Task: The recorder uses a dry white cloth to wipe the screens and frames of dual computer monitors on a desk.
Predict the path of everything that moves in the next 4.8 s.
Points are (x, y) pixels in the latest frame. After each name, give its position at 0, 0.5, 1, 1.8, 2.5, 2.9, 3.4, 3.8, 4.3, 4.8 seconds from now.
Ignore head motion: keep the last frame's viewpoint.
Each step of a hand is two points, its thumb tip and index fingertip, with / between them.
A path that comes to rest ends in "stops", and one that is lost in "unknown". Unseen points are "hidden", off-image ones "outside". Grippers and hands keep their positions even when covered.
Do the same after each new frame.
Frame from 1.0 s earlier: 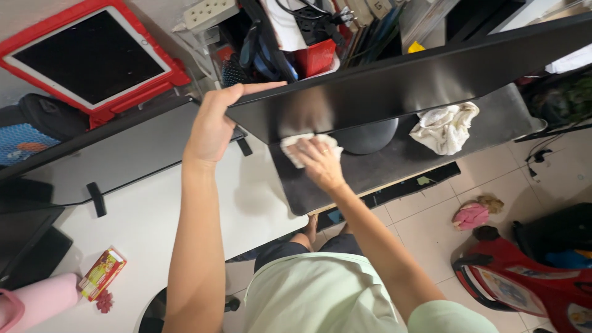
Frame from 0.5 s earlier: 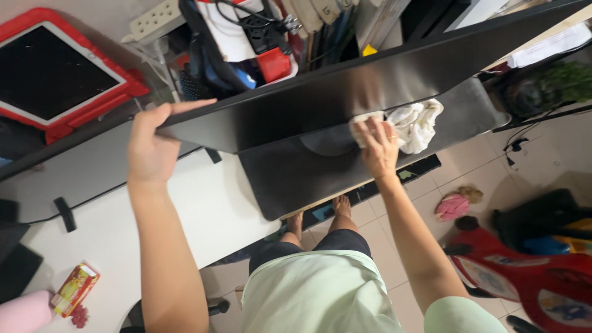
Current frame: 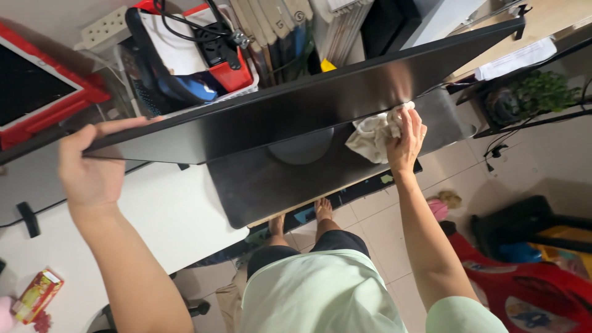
off-white terry cloth: (400, 118) (434, 140) (343, 176) (315, 153) (346, 148) (354, 167) (287, 190) (232, 215) (188, 245) (245, 216)
crumpled white cloth: (371, 138) (371, 138) (371, 138) (371, 138) (371, 138) (371, 138) (371, 138) (363, 135) (287, 182) (393, 137)
left hand: (90, 132)/(136, 124) (73, 186)/(114, 162) (249, 180)/(250, 173) (285, 178)/(292, 170) (287, 180)/(293, 173) (269, 193)/(272, 185) (249, 209)/(245, 197) (229, 210)/(217, 198) (183, 239)/(176, 227) (243, 213)/(233, 198)
right hand: (397, 134)/(402, 109) (445, 129)/(432, 123) (349, 167)/(346, 161) (314, 158)/(307, 137) (350, 145)/(343, 126) (356, 160)/(358, 146) (290, 190)/(285, 170) (365, 138)/(379, 127) (291, 194)/(297, 176) (379, 144)/(392, 128)

